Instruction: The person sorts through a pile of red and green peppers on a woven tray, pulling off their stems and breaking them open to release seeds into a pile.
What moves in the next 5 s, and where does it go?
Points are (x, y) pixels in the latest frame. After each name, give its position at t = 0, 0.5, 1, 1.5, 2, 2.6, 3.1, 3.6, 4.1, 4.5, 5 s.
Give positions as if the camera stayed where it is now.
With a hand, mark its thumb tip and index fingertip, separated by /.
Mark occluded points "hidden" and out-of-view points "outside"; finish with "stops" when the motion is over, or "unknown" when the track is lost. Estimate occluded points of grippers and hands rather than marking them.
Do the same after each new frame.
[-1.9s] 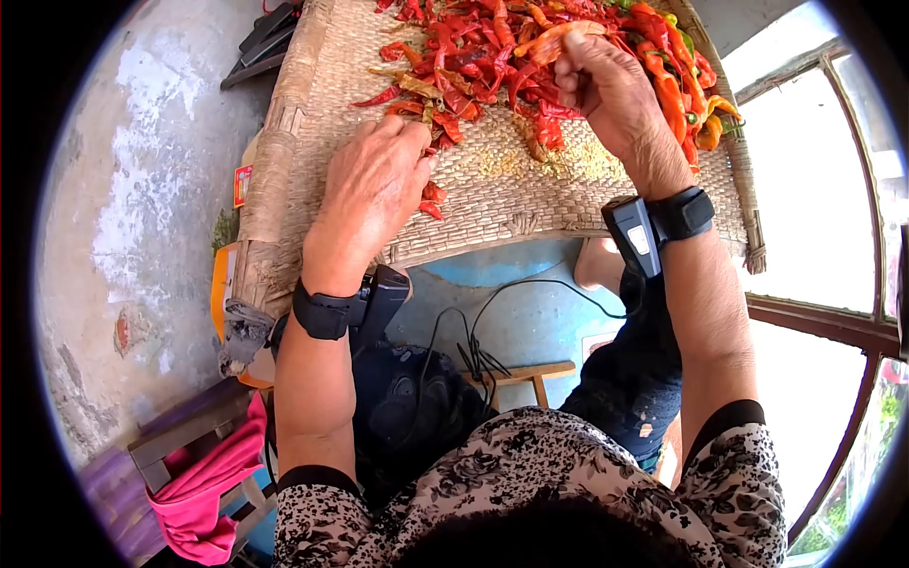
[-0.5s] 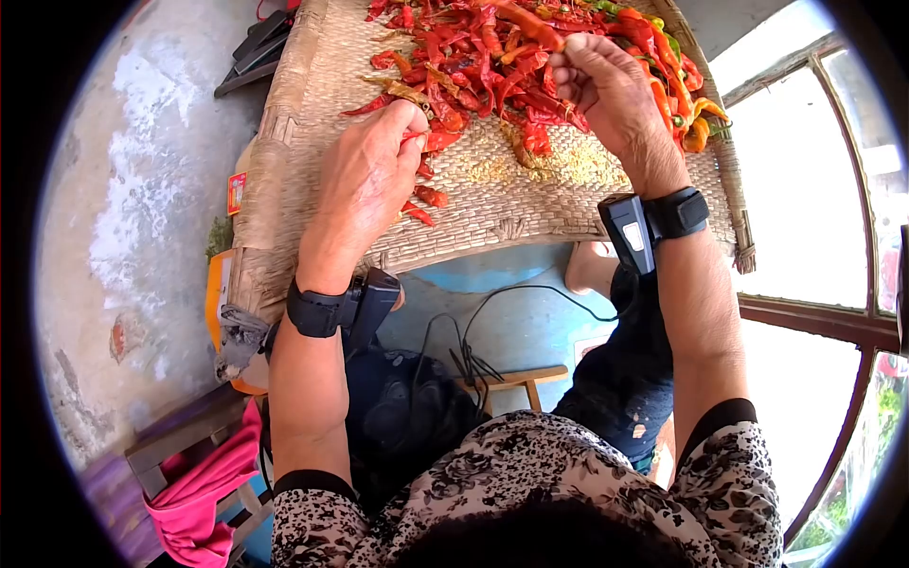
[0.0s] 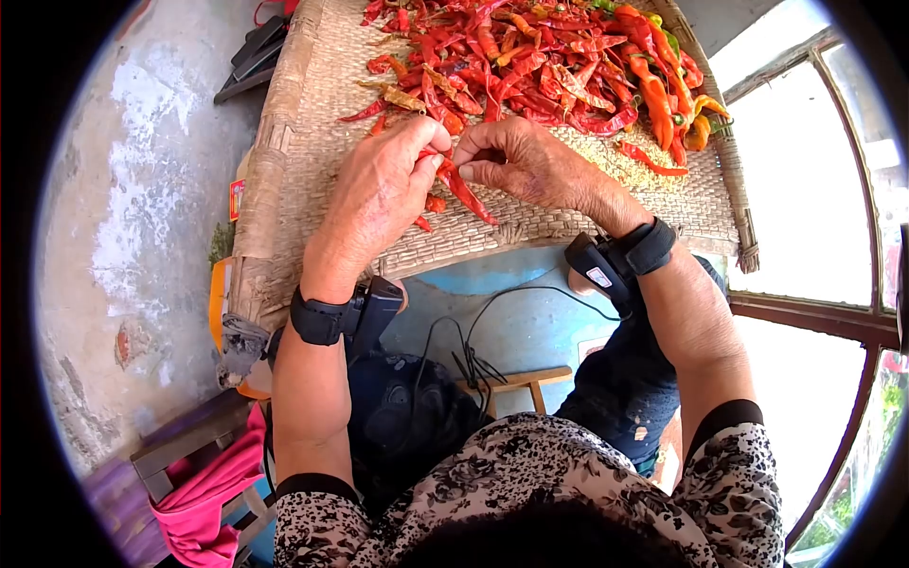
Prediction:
long pinkish-red pepper: (466, 195) (553, 42) (598, 58) stops
left hand: (435, 154)/(435, 140) (416, 187)/(420, 168) (414, 190)/(419, 181) (422, 177)/(422, 171) (434, 124)/(424, 73) (446, 149)/(450, 119) (416, 170)/(414, 152) (428, 163)/(413, 155) (423, 167)/(413, 155) (430, 160)/(416, 143) (434, 172)/(426, 152)
right hand: (460, 178)/(451, 153) (555, 40)/(546, 59) (458, 192)/(450, 179) (439, 207)/(442, 185) (531, 113)/(538, 127) (509, 104)/(511, 100) (490, 143)/(488, 136) (535, 60)/(538, 58) (473, 145)/(468, 134) (467, 126)/(468, 120) (583, 29)/(564, 30)

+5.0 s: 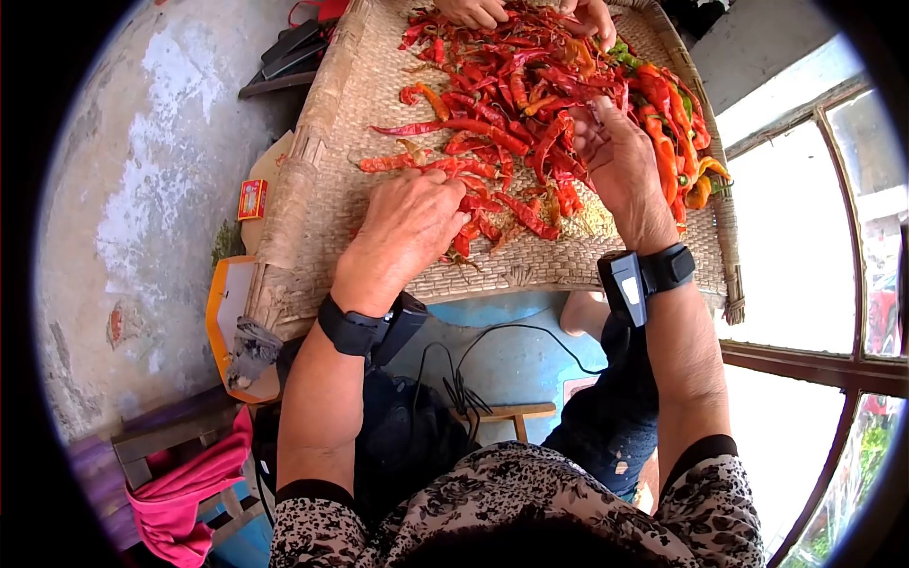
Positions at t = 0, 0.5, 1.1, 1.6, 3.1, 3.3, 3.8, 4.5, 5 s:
right hand: (612, 93)/(594, 89) (488, 207)/(484, 182) (498, 206)/(490, 186) (503, 211)/(494, 196) (493, 215)/(496, 204) stops

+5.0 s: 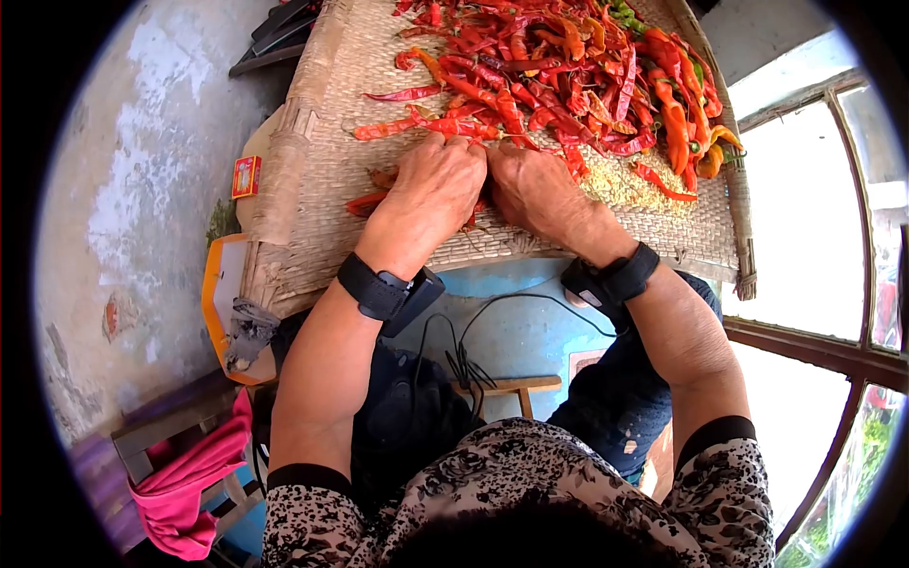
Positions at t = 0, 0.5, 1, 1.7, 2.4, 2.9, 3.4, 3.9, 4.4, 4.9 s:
curved bright red pepper: hidden hidden hidden hidden hidden hidden hidden (508, 113) (601, 45) hidden
pale yellow dried pepper: hidden hidden hidden hidden hidden hidden hidden hidden (476, 103) (499, 152)
left hand: (463, 176)/(463, 157) (465, 179)/(464, 159) (462, 175)/(462, 161) (464, 177)/(461, 160) (464, 176)/(460, 161) (464, 175)/(460, 159) (457, 138)/(466, 121) (483, 131)/(489, 123) (453, 112)/(459, 78) (475, 158)/(484, 129)
right hand: (494, 178)/(500, 166) (493, 178)/(499, 166) (495, 177)/(500, 166) (494, 178)/(501, 167) (495, 179)/(501, 167) (496, 179)/(501, 168) (523, 154)/(522, 148) (519, 104)/(519, 121) (608, 41)/(589, 44) (510, 168)/(519, 166)

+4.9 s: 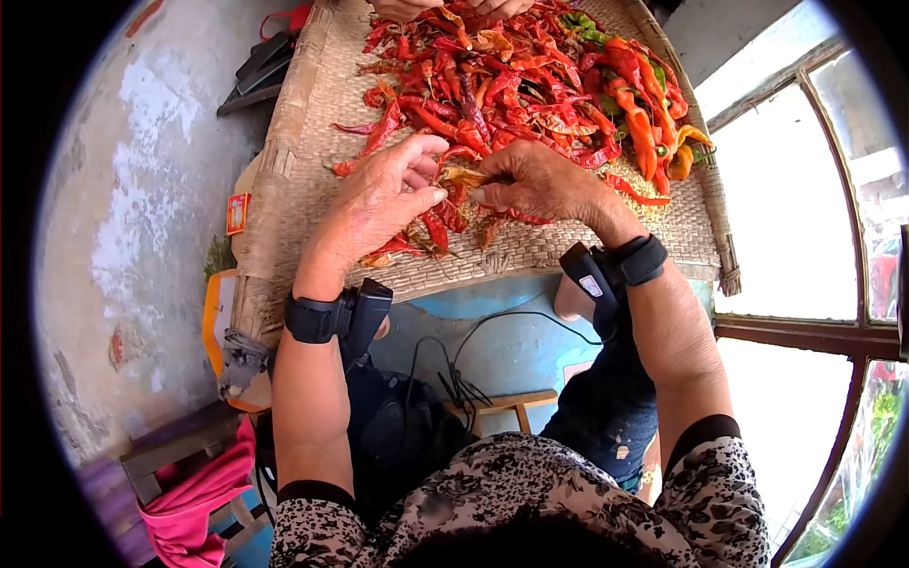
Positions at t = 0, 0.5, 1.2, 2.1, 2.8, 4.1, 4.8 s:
left hand: (438, 188)/(446, 159) (432, 203)/(439, 192) (402, 167)/(406, 160) (418, 191)/(430, 164) (404, 195)/(407, 181) (410, 203)/(408, 195) (399, 184)/(400, 168)
right hand: (473, 193)/(485, 190) (497, 196)/(499, 179) (567, 63)/(569, 50) (531, 94)/(536, 85) (488, 176)/(492, 165) (498, 138)/(501, 118) (456, 180)/(467, 188)

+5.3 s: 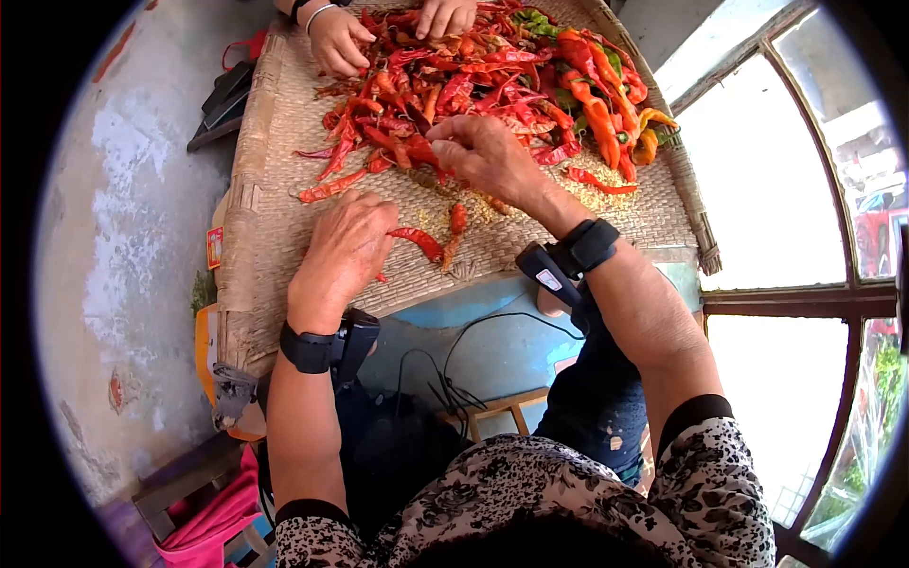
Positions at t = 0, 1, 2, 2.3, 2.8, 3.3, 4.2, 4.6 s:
short wrinkled red pepper: hidden hidden (404, 230) (403, 239) (403, 239) (403, 239) (407, 126) hidden
left hand: (384, 234)/(382, 225) (381, 210)/(381, 197) (390, 227)/(386, 214) (399, 218)/(389, 210) (384, 225)/(378, 219) (364, 192)/(353, 180) (358, 265)/(346, 242) (374, 242)/(366, 238)
right hand: (436, 145)/(435, 137) (411, 212)/(409, 193) (423, 216)/(407, 202) (400, 202)/(392, 189) (412, 195)/(404, 182) (423, 187)/(423, 180) (432, 136)/(433, 134) (391, 236)/(392, 218)

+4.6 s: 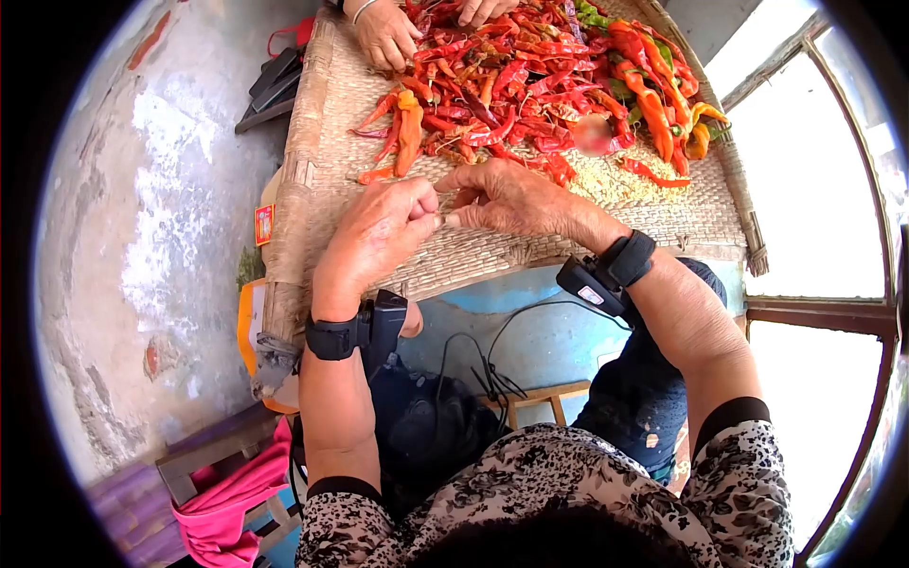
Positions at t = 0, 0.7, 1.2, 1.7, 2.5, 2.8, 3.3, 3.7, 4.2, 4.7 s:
large yellow-orange pepper: (409, 131) (410, 110) (391, 130) hidden hidden hidden hidden hidden hidden hidden
slim red pepper: hidden hidden hidden hidden hidden hidden hidden hidden (462, 154) (471, 121)
left hand: (430, 221)/(422, 217) (419, 167)/(410, 124) (433, 161)/(421, 141) (396, 157)/(389, 152) (416, 175)/(409, 156) (412, 149)/(406, 139) (418, 163)/(417, 146) (436, 187)/(439, 174) (411, 160)/(409, 147) (409, 160)/(403, 136)
right hand: (448, 216)/(449, 199) (516, 117)/(522, 82) (470, 153)/(460, 111) (466, 160)/(452, 146) (504, 144)/(492, 119) (482, 110)/(481, 96) (476, 102)/(482, 125) (465, 162)/(461, 149) (471, 165)/(466, 136) (498, 108)/(506, 114)

